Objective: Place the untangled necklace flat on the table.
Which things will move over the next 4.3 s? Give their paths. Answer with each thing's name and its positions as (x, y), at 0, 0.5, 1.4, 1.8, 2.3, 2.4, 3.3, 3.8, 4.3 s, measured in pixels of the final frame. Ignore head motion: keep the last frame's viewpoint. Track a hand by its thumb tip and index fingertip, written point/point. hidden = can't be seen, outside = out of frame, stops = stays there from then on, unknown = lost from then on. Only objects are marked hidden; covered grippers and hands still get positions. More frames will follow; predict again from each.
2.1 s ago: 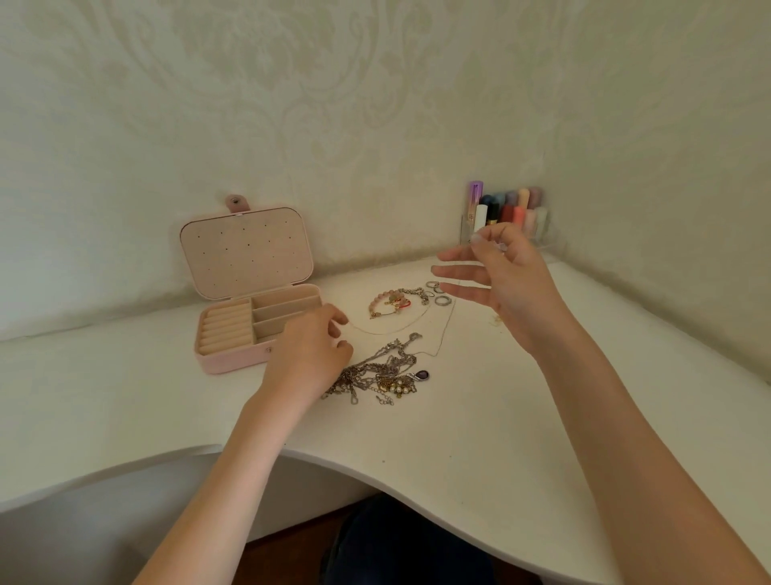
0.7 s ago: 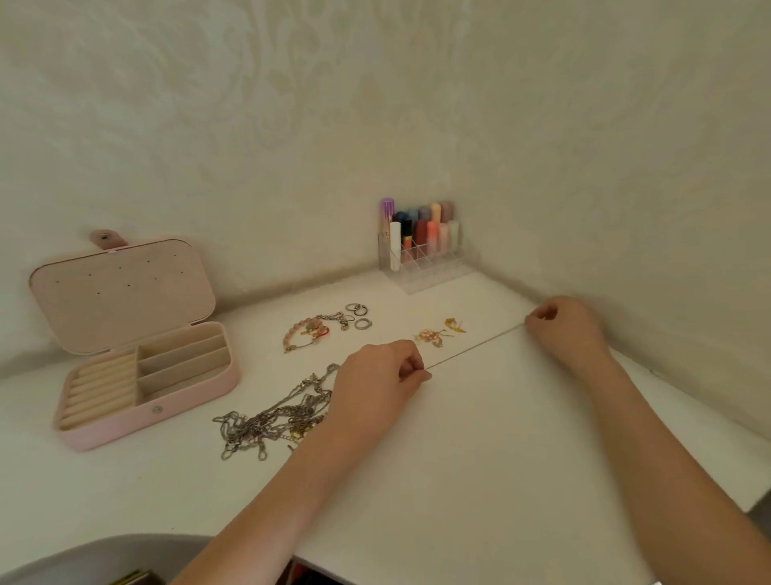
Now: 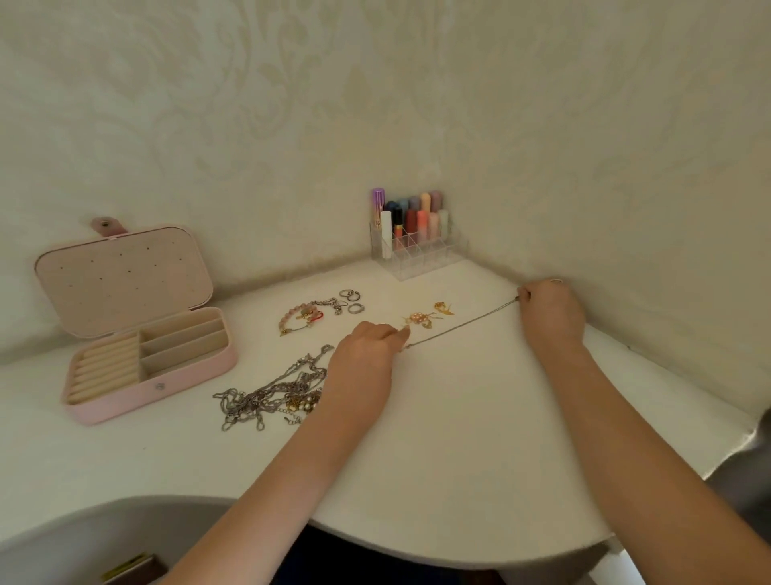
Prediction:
thin silver necklace with small pendant: (464, 323) (444, 332) stops
silver necklace with dark oval pendant: (322, 390) (322, 390) (315, 348) (285, 276) (322, 281) (321, 278) (334, 256) (352, 278) (364, 276)
left hand: (370, 359)/(399, 331) (268, 378)/(275, 356) (306, 350)/(313, 335) (264, 331)/(278, 328) (271, 332)/(284, 338) (250, 330)/(267, 332) (343, 295)/(360, 298) (364, 302)/(369, 300) (387, 294)/(387, 289)
right hand: (530, 287)/(530, 299) (318, 339)/(308, 331) (323, 340)/(332, 333) (316, 228)/(323, 223) (393, 215)/(402, 210) (397, 217)/(408, 212) (347, 225)/(355, 222) (344, 230)/(352, 228) (356, 226)/(363, 225)

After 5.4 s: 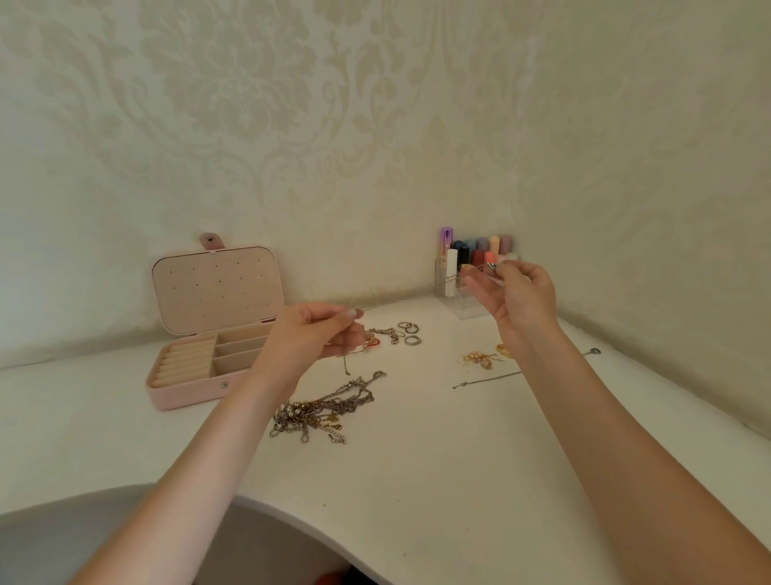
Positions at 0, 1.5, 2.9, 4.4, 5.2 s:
silver necklace with dark oval pendant: (422, 289) (533, 389) (544, 381) stops
silver necklace with heart pendant: (365, 382) (365, 382) (365, 382) (375, 348) (381, 334)
left hand: (353, 313)/(362, 314) (447, 390)/(460, 385) (381, 396)/(363, 351) (354, 349)/(369, 364) (345, 344)/(350, 362)
right hand: (495, 263)/(503, 260) (612, 355)/(606, 348) (396, 374)/(384, 357) (383, 340)/(369, 327) (417, 311)/(413, 307)

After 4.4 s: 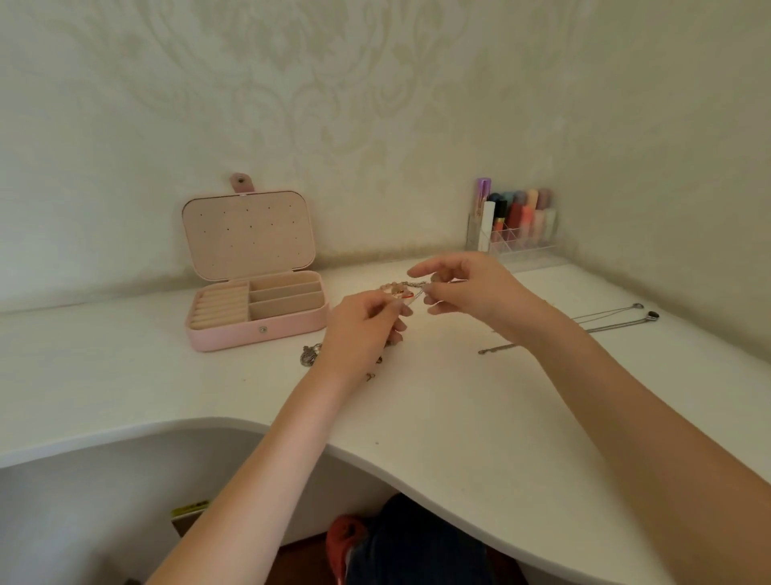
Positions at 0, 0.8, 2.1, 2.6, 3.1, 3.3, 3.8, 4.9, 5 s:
silver necklace with heart pendant: (416, 297) (423, 283) (452, 302) (438, 314) (445, 278) (458, 266) (466, 243) (581, 348) (580, 348)
left hand: (394, 297)/(411, 312) (386, 292)/(390, 310) (318, 324)/(315, 301) (404, 296)/(392, 254) (421, 309)/(430, 308) (401, 293)/(412, 300) (392, 230)/(403, 236) (491, 351)/(503, 345) (486, 353)/(497, 356)
right hand: (425, 289)/(410, 275) (460, 261)/(458, 255) (562, 243)/(554, 235) (432, 263)/(422, 257) (477, 235)/(465, 230) (533, 229)/(519, 222) (553, 240)/(547, 228) (681, 318)/(670, 313) (680, 318)/(669, 313)

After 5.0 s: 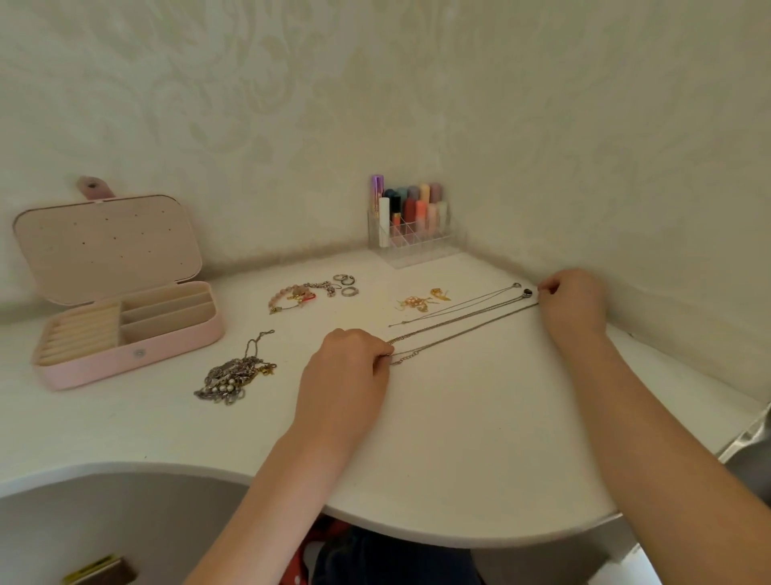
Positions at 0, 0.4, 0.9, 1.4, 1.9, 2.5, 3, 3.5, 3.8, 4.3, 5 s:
silver necklace with heart pendant: (467, 329) (473, 327) (459, 322) (443, 324) stops
long silver necklace with ornate pendant: hidden hidden hidden hidden hidden (204, 347) (223, 331) (223, 326) (228, 330) (244, 320) (254, 297)
tangled bunch of chains: (233, 378) (233, 378) (233, 378) (233, 378) (203, 375) (213, 365) (211, 373) stops
left hand: (381, 346)/(393, 347) (446, 387)/(435, 334) (429, 372)/(407, 319) (363, 351)/(341, 287) (236, 360)/(240, 365) (193, 314)/(193, 293) (223, 330)/(221, 300) (216, 331)/(222, 319) (218, 330)/(224, 322) (224, 342)/(232, 325) (202, 327)/(204, 336)
right hand: (548, 292)/(540, 289) (517, 286)/(517, 270) (496, 289)/(506, 275) (466, 268)/(465, 244) (238, 365)/(235, 361) (256, 330)/(244, 333) (218, 334)/(218, 331) (235, 330)/(227, 325) (241, 319)/(220, 321) (248, 307)/(236, 309) (299, 241)/(291, 249)

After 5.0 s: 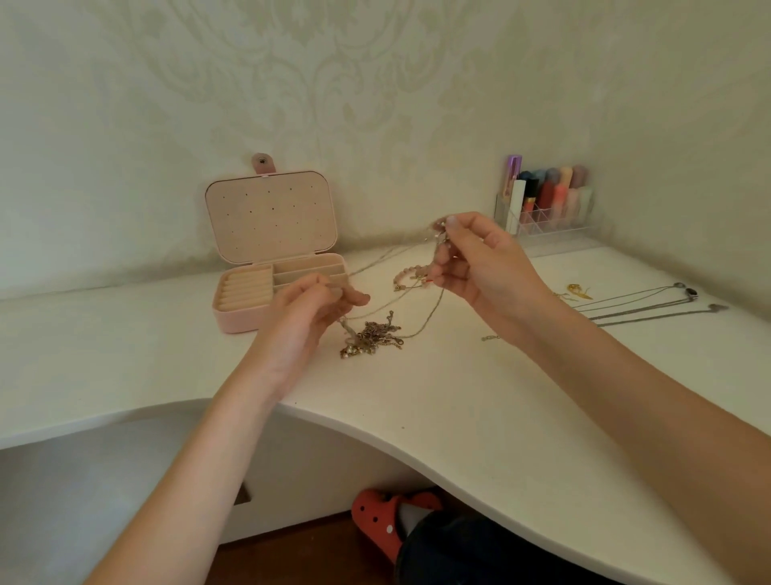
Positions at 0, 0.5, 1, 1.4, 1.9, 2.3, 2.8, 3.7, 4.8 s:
long silver necklace with ornate pendant: (398, 271) (401, 283) (400, 269) (411, 253) (417, 253) (415, 263) (437, 274) (416, 268) (413, 270)
left hand: (349, 294)/(354, 302) (292, 256)/(301, 282) (265, 247)/(337, 285) (297, 238)/(328, 297) (305, 242)/(323, 293) (326, 270)/(340, 277) (354, 287)/(351, 300) (320, 266)/(333, 276) (321, 260)/(333, 298)
right hand: (444, 219)/(437, 226) (475, 210)/(466, 219) (468, 203)/(463, 217) (503, 186)/(499, 197) (515, 183)/(507, 194) (511, 212)/(502, 218) (526, 232)/(519, 231) (490, 241)/(497, 241) (497, 222)/(478, 217)

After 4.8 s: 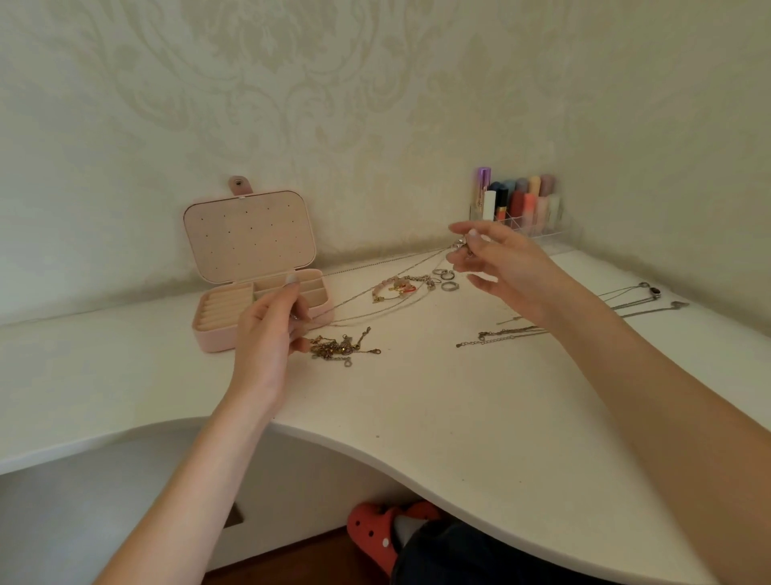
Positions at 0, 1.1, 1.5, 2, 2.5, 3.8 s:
long silver necklace with ornate pendant: (385, 282) (401, 273) (393, 274) (387, 274) (377, 275) (382, 279)
left hand: (295, 277)/(307, 314) (330, 312)/(324, 307) (311, 301)/(304, 300) (312, 302)/(306, 302) (291, 308)/(293, 293) (309, 302)/(309, 271)
right hand: (464, 233)/(446, 229) (484, 217)/(476, 230) (471, 223)/(463, 233) (466, 228)/(460, 236) (465, 231)/(461, 238) (467, 233)/(451, 233)

